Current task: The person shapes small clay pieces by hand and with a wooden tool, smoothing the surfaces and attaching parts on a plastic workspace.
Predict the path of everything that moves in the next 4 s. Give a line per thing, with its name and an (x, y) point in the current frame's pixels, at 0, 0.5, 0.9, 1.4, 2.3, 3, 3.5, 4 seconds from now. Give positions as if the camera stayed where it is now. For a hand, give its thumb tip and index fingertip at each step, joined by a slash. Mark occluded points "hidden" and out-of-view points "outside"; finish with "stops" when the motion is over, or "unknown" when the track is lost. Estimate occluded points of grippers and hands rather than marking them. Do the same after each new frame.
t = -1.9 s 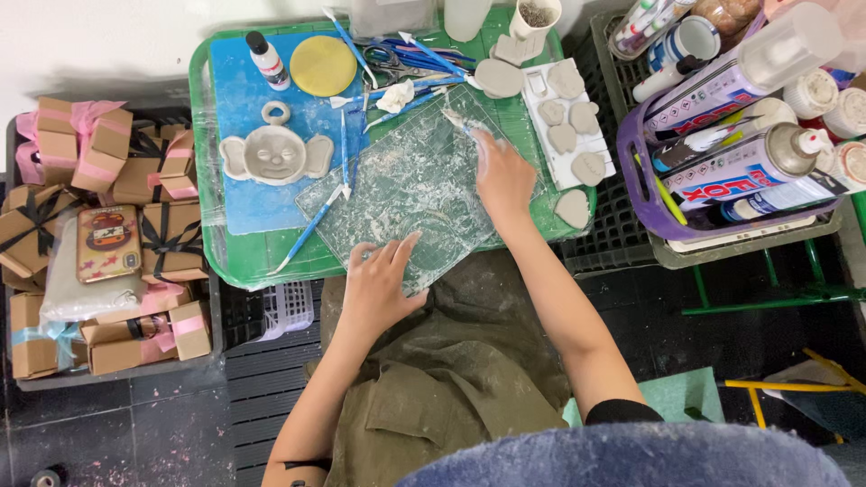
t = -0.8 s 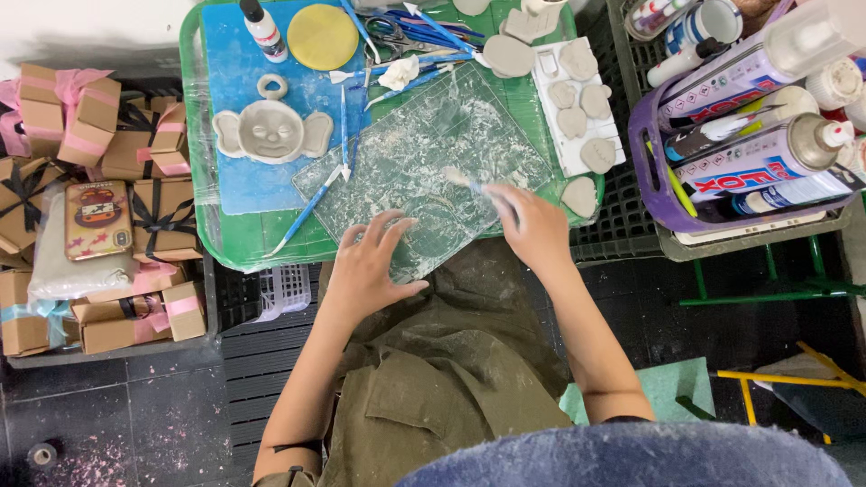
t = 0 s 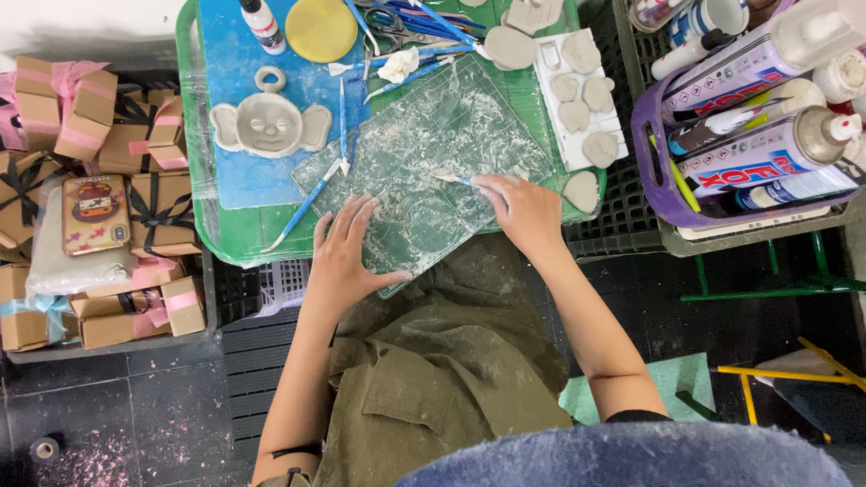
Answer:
blue sculpting tool with clay-covered paddle tip: (475, 185) (480, 230) (462, 209) (435, 186) (421, 188) (400, 199) (434, 238) (425, 165)
blue sculpting tool with curved white tip: (306, 206) (306, 206) (306, 206) (306, 206) (306, 206) (306, 206) (308, 187) (303, 162)
left hand: (409, 280)/(371, 202) (410, 279)/(365, 196) (405, 274)/(352, 191) (401, 268)/(341, 179) (401, 268)/(342, 185) (391, 273)/(315, 177) (302, 224)/(293, 197) (296, 181)/(283, 148)
right hand: (483, 189)/(477, 182) (493, 236)/(485, 231) (477, 214)/(467, 209) (446, 191)/(433, 186) (427, 191)/(420, 187) (407, 201)/(397, 196) (445, 241)/(433, 233) (433, 169)/(426, 159)

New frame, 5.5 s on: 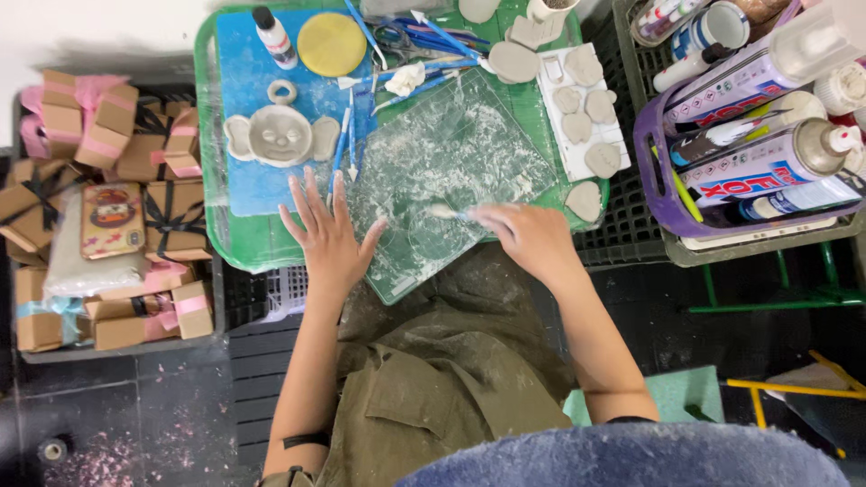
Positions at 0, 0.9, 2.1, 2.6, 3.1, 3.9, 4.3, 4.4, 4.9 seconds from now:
blue sculpting tool with clay-covered paddle tip: (474, 216) (504, 236) (459, 155) (430, 196) (405, 194) (453, 110) (445, 113) (450, 118) (429, 112)
left hand: (384, 219)/(333, 176) (396, 229)/(346, 173) (402, 250)/(338, 174) stops
right hand: (486, 223)/(474, 217) (514, 241)/(506, 233) (462, 154)/(456, 151) (438, 201)/(426, 195) (409, 196)/(410, 194) (462, 110)/(459, 106) (450, 116)/(447, 110) (453, 119)/(446, 114) (435, 109)/(430, 113)

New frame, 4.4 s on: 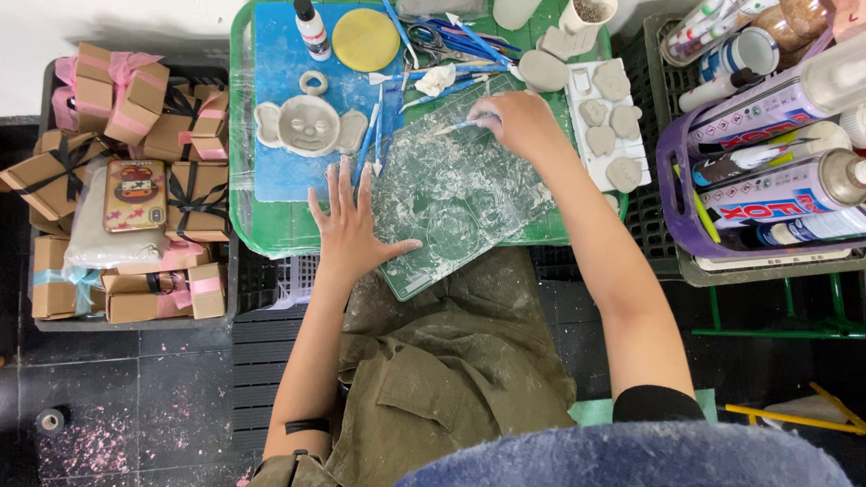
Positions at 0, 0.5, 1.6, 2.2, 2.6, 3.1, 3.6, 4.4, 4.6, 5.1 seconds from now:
blue sculpting tool with clay-covered paddle tip: (478, 122) (457, 114) (480, 150) (531, 146) (538, 140) (528, 143) (531, 170) (486, 168) (510, 195) (492, 194)
right hand: (480, 122)/(474, 117) (463, 111)/(458, 115) (498, 149)/(485, 146) (538, 155)/(525, 149) (545, 154)/(532, 148) (531, 147)/(526, 141) (542, 173)/(534, 165) (497, 174)/(482, 173) (514, 192)/(505, 192) (499, 192)/(491, 191)

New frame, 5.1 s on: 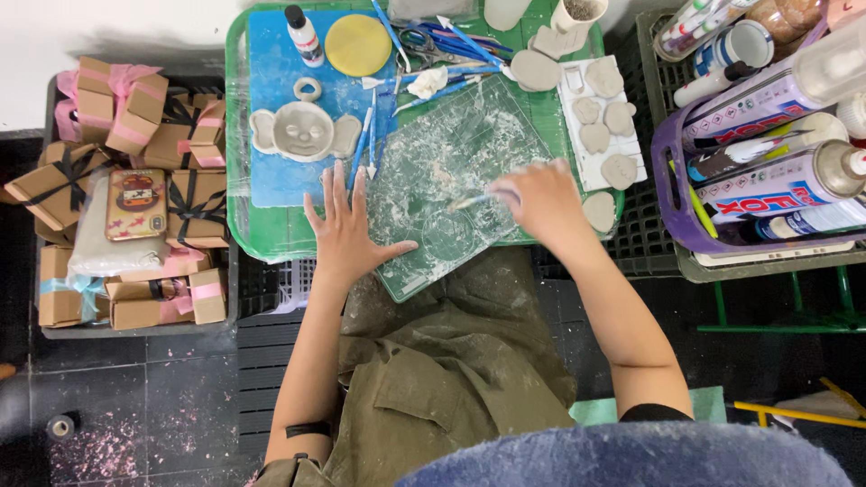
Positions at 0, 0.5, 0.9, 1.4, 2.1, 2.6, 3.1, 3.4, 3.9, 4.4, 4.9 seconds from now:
blue sculpting tool with clay-covered paddle tip: (490, 196) (474, 150) (472, 153) (485, 137) (467, 176) (474, 185) (468, 206) (502, 161) (491, 161) (487, 183) (483, 190)
right hand: (497, 194)/(489, 193) (477, 155)/(469, 154) (482, 151)/(471, 156) (486, 130)/(478, 132) (478, 170)/(474, 172) (479, 185)/(467, 176) (476, 204)/(468, 194) (509, 175)/(499, 166) (496, 170)/(485, 158) (495, 188)/(487, 181) (487, 196)/(479, 189)

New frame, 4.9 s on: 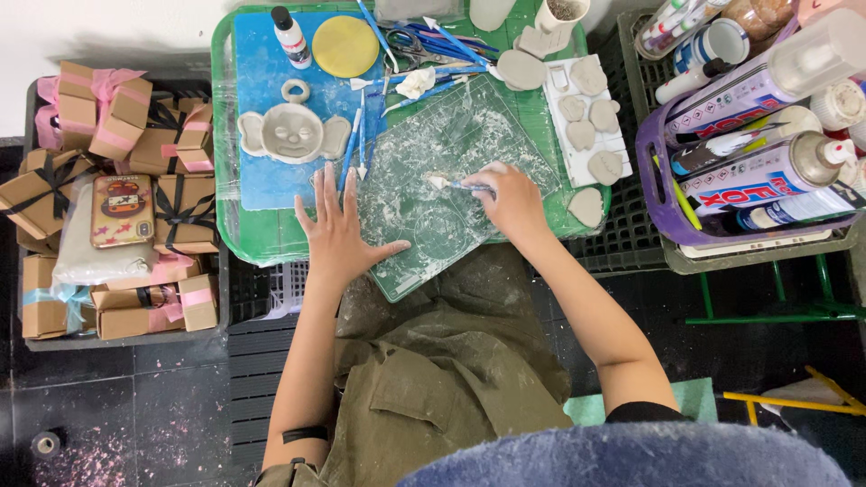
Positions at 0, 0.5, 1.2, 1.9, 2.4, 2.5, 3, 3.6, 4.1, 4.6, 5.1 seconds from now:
blue sculpting tool with clay-covered paddle tip: (472, 187) (473, 184) (468, 182) (475, 172) (462, 188) (467, 192) (488, 190) (469, 177) (478, 196) (488, 166) (470, 167)
right hand: (476, 193)/(468, 186) (479, 191)/(473, 179) (474, 191)/(466, 185) (479, 180)/(472, 169) (468, 201)/(459, 191) (472, 204)/(462, 193) (492, 202)/(488, 195) (466, 181)/(458, 177) (480, 202)/(473, 196) (483, 170)/(487, 164) (469, 170)/(465, 167)

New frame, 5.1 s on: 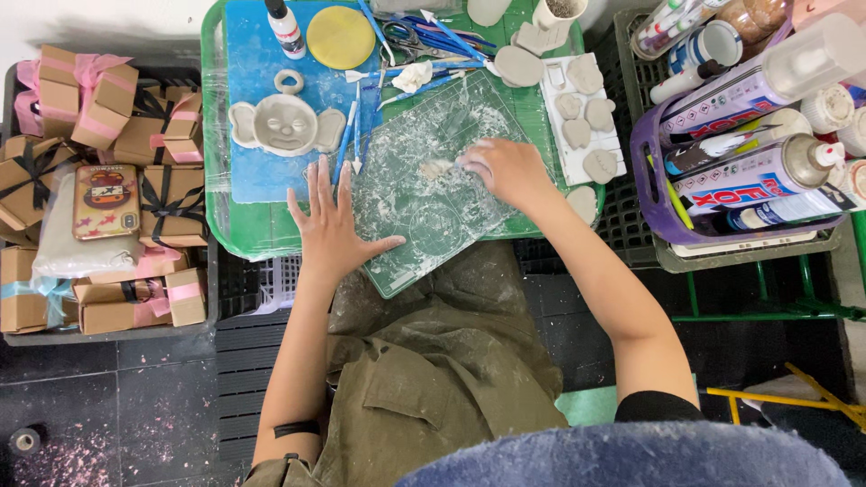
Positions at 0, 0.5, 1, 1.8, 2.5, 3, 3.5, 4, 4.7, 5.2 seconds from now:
blue sculpting tool with clay-covered paddle tip: (468, 161) (466, 176) (470, 172) (462, 172) (464, 168) (470, 147) (454, 156) (470, 165) (486, 161) (484, 178)
right hand: (467, 164)/(463, 161) (466, 181)/(464, 180) (466, 179)/(463, 174) (463, 170)/(460, 167) (464, 167)/(460, 163) (469, 143)/(463, 141) (455, 161)/(450, 164) (475, 174)/(464, 172) (498, 168)/(478, 162) (486, 180)/(480, 179)

